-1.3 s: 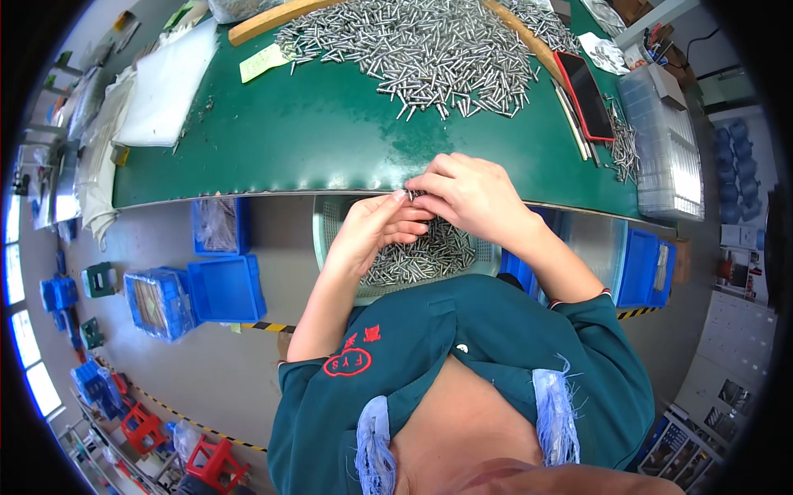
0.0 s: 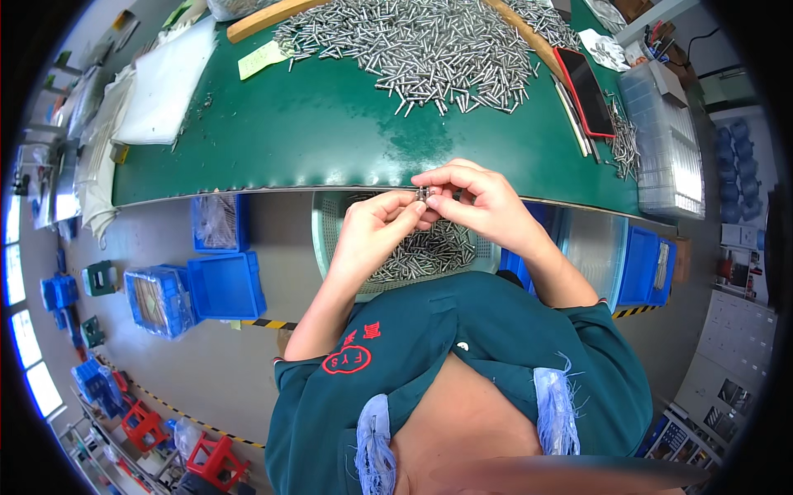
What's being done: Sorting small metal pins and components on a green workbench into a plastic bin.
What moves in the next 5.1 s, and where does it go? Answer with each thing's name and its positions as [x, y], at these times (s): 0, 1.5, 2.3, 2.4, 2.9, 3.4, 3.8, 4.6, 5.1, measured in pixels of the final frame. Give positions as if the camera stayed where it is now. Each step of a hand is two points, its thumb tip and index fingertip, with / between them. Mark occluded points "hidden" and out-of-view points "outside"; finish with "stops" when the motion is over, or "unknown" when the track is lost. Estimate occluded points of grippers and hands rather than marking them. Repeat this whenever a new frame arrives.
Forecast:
left hand: [418, 203]/[428, 198] [418, 140]/[438, 124] [438, 123]/[432, 116] [432, 123]/[425, 118] [258, 102]/[247, 80] [416, 126]/[418, 101] [397, 142]/[403, 122] [425, 124]/[422, 116] [430, 128]/[432, 115]
right hand: [435, 200]/[416, 180] [504, 125]/[496, 111] [477, 126]/[473, 109] [476, 125]/[474, 109] [456, 135]/[454, 113] [436, 137]/[438, 100] [455, 161]/[453, 136] [457, 133]/[454, 120] [483, 137]/[481, 122]

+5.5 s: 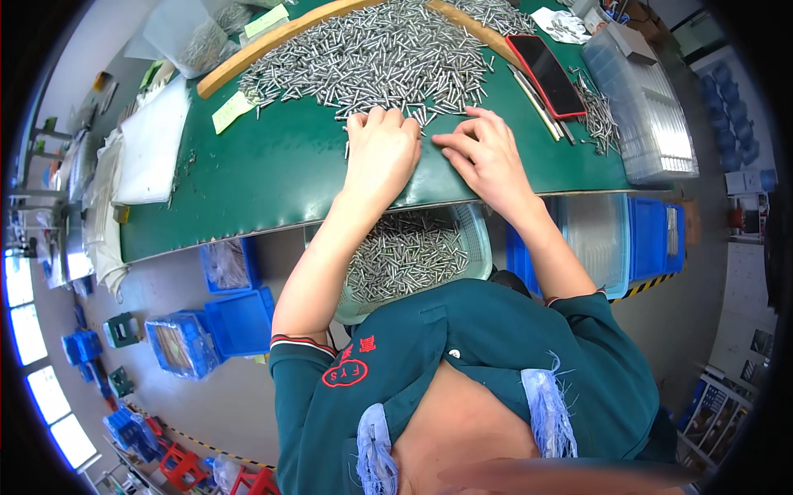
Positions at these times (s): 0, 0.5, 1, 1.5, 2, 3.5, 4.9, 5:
left hand: [414, 141]/[409, 136] [227, 156]/[222, 155] [183, 175]/[178, 168] [380, 161]/[377, 151] [396, 159]/[394, 152] [385, 178]/[378, 173] [374, 184]/[365, 182] [385, 183]/[377, 174]
right hand: [448, 153]/[445, 140] [457, 154]/[452, 147] [459, 154]/[453, 145] [425, 158]/[421, 143] [420, 163]/[421, 154] [409, 175]/[406, 165] [418, 169]/[413, 158] [419, 169]/[413, 155]

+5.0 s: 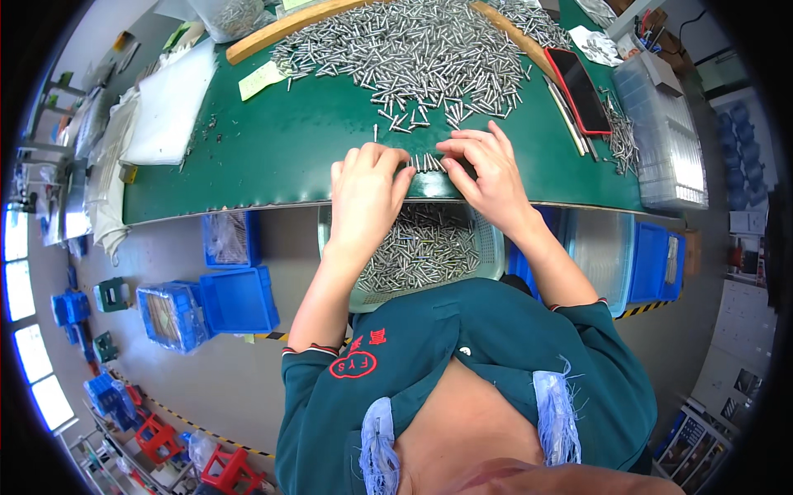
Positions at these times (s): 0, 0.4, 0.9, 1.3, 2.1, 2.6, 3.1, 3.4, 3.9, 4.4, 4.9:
bunch of metal pins: [425, 162] [432, 162] [437, 164] [430, 162] [435, 159] [442, 151] [445, 153] [443, 160] [420, 163] stops
left hand: [411, 173]/[404, 163] [420, 155]/[418, 146] [422, 151]/[416, 148] [300, 121]/[294, 110] [426, 150]/[430, 139] [306, 125]/[296, 132] [417, 172]/[415, 156] [421, 167]/[425, 152] [403, 175]/[396, 156] [340, 150]/[334, 159] [391, 158]/[385, 151]
right hand: [447, 164]/[443, 149] [452, 163]/[446, 137] [443, 172]/[446, 158] [441, 172]/[443, 151] [449, 160]/[455, 154] [455, 153]/[461, 146] [466, 156]/[470, 149] [447, 170]/[447, 151] [427, 179]/[425, 157] [415, 178]/[419, 159] [414, 178]/[420, 156]

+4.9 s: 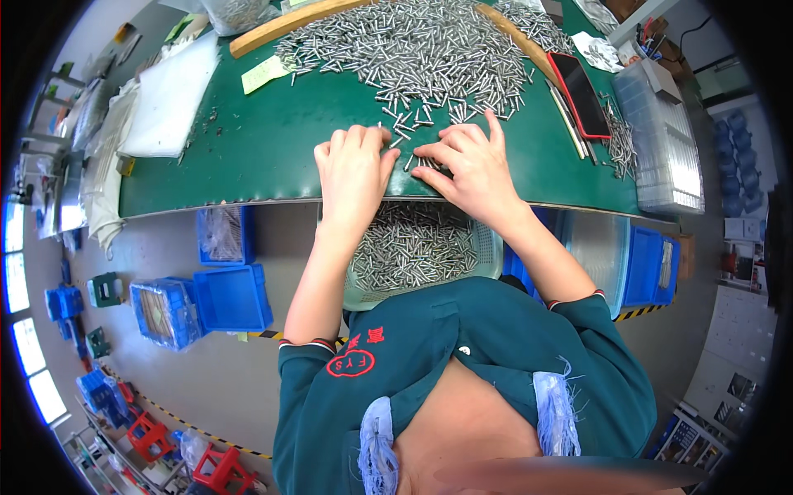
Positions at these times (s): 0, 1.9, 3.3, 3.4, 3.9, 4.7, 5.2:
bunch of metal pins: [425, 163] [432, 197] hidden hidden hidden hidden hidden
left hand: [393, 155]/[388, 148] [429, 203]/[446, 201] [401, 188]/[410, 182] [406, 190]/[412, 184] [398, 193]/[396, 190] [211, 227]/[196, 213] [394, 138]/[394, 124]
right hand: [416, 176]/[422, 155] [444, 204]/[439, 192] [438, 223]/[434, 219] [437, 204]/[435, 193] [488, 97]/[484, 95] [539, 34]/[541, 26] [432, 136]/[431, 125]

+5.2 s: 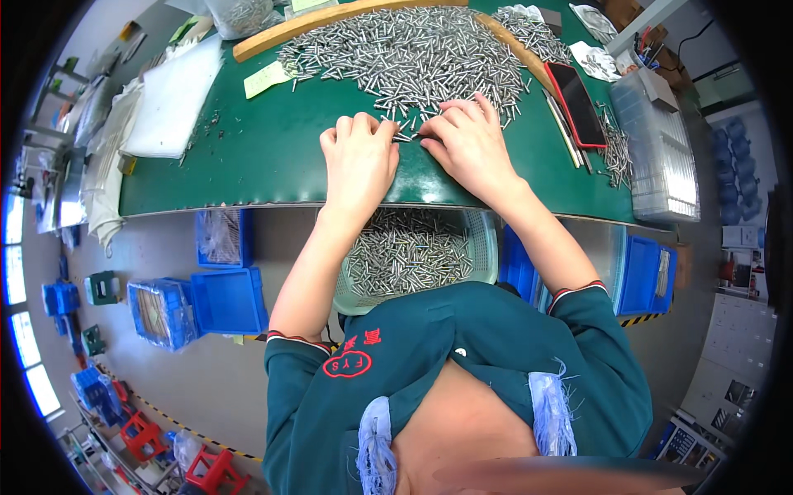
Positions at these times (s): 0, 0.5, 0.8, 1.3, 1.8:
bunch of metal pins: [408, 135] [419, 155] [428, 160] [420, 167] [416, 169]
left hand: [392, 146]/[392, 132] [407, 166]/[402, 153] [398, 151]/[385, 143] [406, 167]/[410, 162] [402, 185]/[397, 177]
right hand: [430, 144]/[429, 134] [437, 153]/[440, 143] [428, 174]/[437, 157] [435, 168]/[434, 157] [424, 180]/[423, 157]

